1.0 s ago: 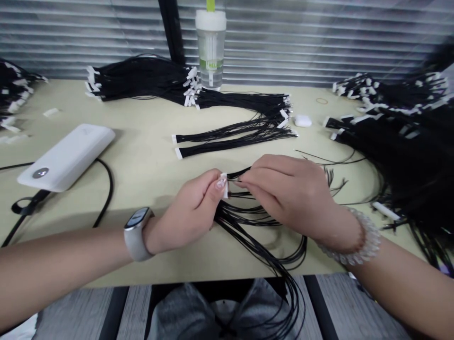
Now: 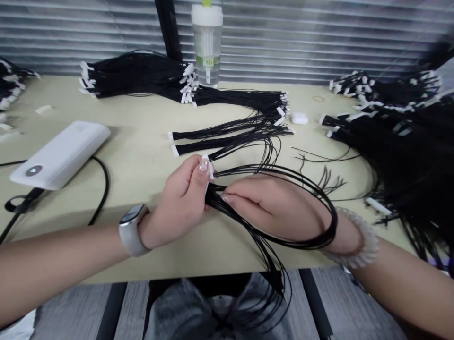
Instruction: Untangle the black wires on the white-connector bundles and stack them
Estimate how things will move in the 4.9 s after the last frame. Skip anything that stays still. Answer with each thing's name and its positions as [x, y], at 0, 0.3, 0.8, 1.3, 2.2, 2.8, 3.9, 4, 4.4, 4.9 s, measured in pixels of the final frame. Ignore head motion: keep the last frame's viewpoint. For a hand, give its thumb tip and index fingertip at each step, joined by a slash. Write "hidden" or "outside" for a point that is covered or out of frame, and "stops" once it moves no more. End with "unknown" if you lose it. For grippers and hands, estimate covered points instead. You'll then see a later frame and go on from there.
looped black wire bundle with white connectors: [245, 221] [243, 222] [249, 206] [249, 204] [244, 218] [244, 219] [246, 198] [246, 199] [244, 220] [248, 197]
left hand: [208, 161]/[212, 181] [209, 162]/[213, 183] [211, 161]/[212, 182] [213, 163]/[214, 184] [222, 177]/[214, 195] [224, 181]/[218, 197] [207, 156]/[208, 174] [208, 158]/[209, 176] [210, 163]/[212, 179] [209, 158]/[212, 175]
right hand: [226, 198]/[241, 213] [226, 200]/[240, 211] [271, 179]/[277, 188] [394, 70]/outside [241, 175]/[238, 179] [239, 174]/[235, 180] unknown

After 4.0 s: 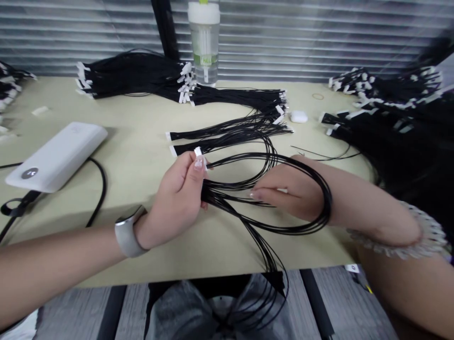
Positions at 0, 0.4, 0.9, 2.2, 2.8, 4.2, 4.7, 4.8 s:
looped black wire bundle with white connectors: [245, 199] [242, 221] [247, 197] [246, 194] [245, 195] [240, 191] [245, 192] [248, 199]
left hand: [205, 158]/[207, 176] [208, 163]/[210, 179] [206, 158]/[210, 175] [197, 156]/[204, 174] [198, 154]/[202, 175] [185, 142]/[192, 158] [200, 148]/[204, 168] [208, 154]/[209, 173]
right hand: [250, 197]/[269, 207] [227, 197]/[237, 209] [316, 116]/[309, 113] [280, 175]/[294, 179] [391, 69]/[388, 40] [281, 166]/[283, 176] [314, 135]/[306, 126] [272, 161]/[273, 162]

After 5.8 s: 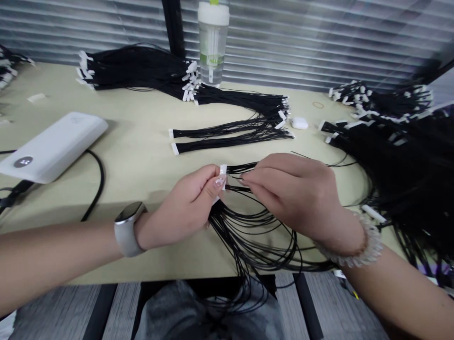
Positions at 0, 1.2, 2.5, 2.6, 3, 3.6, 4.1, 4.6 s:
looped black wire bundle with white connectors: [248, 223] [255, 214] [251, 208] [251, 209] [252, 212] [248, 215] stops
left hand: [227, 177]/[219, 195] [222, 167]/[216, 187] [216, 161]/[212, 181] [217, 161]/[212, 181] [219, 165]/[213, 184] [222, 167]/[214, 187] stops
right hand: [254, 181]/[250, 187] [273, 178]/[307, 170] [280, 172]/[282, 177] [304, 143]/[300, 142] [331, 109]/[331, 99] [250, 171]/[249, 175] [249, 170]/[250, 178] [247, 172]/[246, 178]

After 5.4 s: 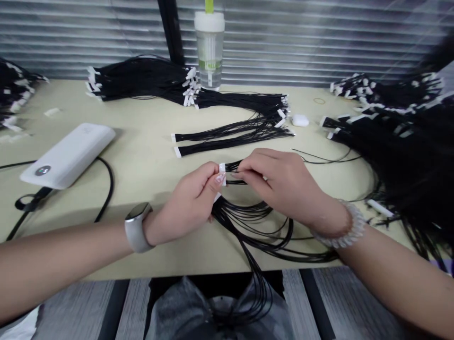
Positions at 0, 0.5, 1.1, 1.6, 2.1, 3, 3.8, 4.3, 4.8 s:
looped black wire bundle with white connectors: [250, 215] [245, 195] [236, 207] [236, 210] [237, 210] [249, 200] [248, 211] stops
left hand: [227, 175]/[218, 193] [209, 151]/[210, 169] [211, 152]/[209, 171] [211, 154]/[209, 172] [213, 155]/[212, 172] [215, 159]/[211, 177] [220, 164]/[214, 186] stops
right hand: [242, 173]/[242, 177] [266, 187]/[304, 189] [259, 208]/[250, 216] [239, 200]/[248, 209] [249, 197]/[261, 207] unknown

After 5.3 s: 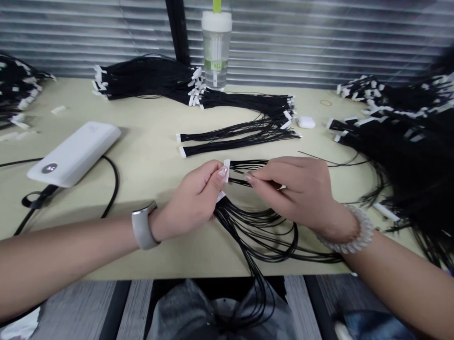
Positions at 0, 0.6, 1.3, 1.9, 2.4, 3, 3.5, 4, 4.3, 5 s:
looped black wire bundle with white connectors: [254, 217] [256, 217] [255, 217] [256, 218] [255, 221] [256, 223] [258, 222] [243, 209] [240, 216] [254, 205]
left hand: [229, 169]/[221, 191] [228, 169]/[220, 191] [229, 171]/[222, 191] [228, 170]/[221, 192] [230, 175]/[221, 195] [235, 180]/[222, 197] [232, 174]/[222, 193] [218, 156]/[214, 178] stops
right hand: [254, 181]/[257, 187] [254, 179]/[254, 185] [254, 181]/[254, 185] [254, 183]/[254, 186] [252, 182]/[251, 186] [254, 181]/[251, 186] [248, 183]/[258, 169] [248, 212]/[270, 221] [228, 202]/[245, 215] [301, 142]/[296, 142]

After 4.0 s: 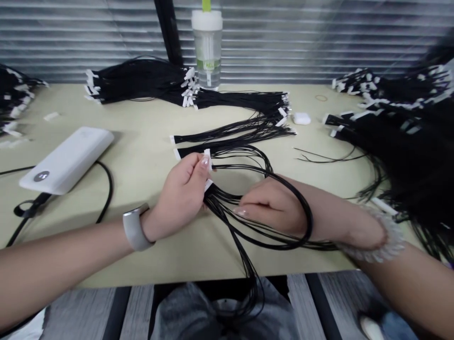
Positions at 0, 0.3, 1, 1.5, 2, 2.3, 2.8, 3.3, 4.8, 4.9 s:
looped black wire bundle with white connectors: [238, 210] [235, 217] [249, 205] [251, 209] [249, 218] [249, 218] [251, 221] [247, 202] stops
left hand: [211, 157]/[208, 179] [213, 158]/[209, 179] [211, 159]/[208, 180] [216, 165]/[211, 187] [220, 172]/[214, 191] [222, 172]/[215, 192] [227, 177]/[218, 197] [210, 156]/[210, 176] [213, 157]/[211, 174] [214, 158]/[211, 175]
right hand: [243, 213]/[266, 221] [223, 203]/[240, 216] [295, 139]/[290, 139] [300, 122]/[300, 115] [247, 173]/[245, 179] [247, 174]/[244, 178] [244, 177]/[245, 181] [270, 212]/[305, 210] [285, 158]/[281, 159] [312, 126]/[305, 119]

